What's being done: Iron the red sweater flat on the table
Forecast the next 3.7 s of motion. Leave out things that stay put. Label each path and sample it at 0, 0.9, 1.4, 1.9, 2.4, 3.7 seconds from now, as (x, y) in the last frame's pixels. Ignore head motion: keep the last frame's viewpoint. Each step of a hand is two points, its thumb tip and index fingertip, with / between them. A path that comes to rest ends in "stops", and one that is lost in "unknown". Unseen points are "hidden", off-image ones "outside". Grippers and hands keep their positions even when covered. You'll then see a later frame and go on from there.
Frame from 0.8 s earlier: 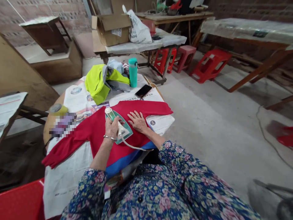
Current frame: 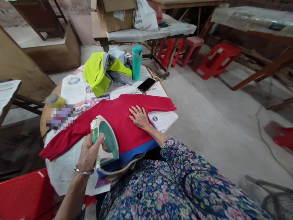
green and white clothes iron: (104, 141) (105, 138) (104, 123) (105, 126) (118, 114) (109, 149)
left hand: (106, 134)/(101, 142) (108, 133)/(102, 137) (105, 115)/(100, 119) (106, 119)/(101, 121) (121, 112)/(116, 111) (108, 144)/(104, 146)

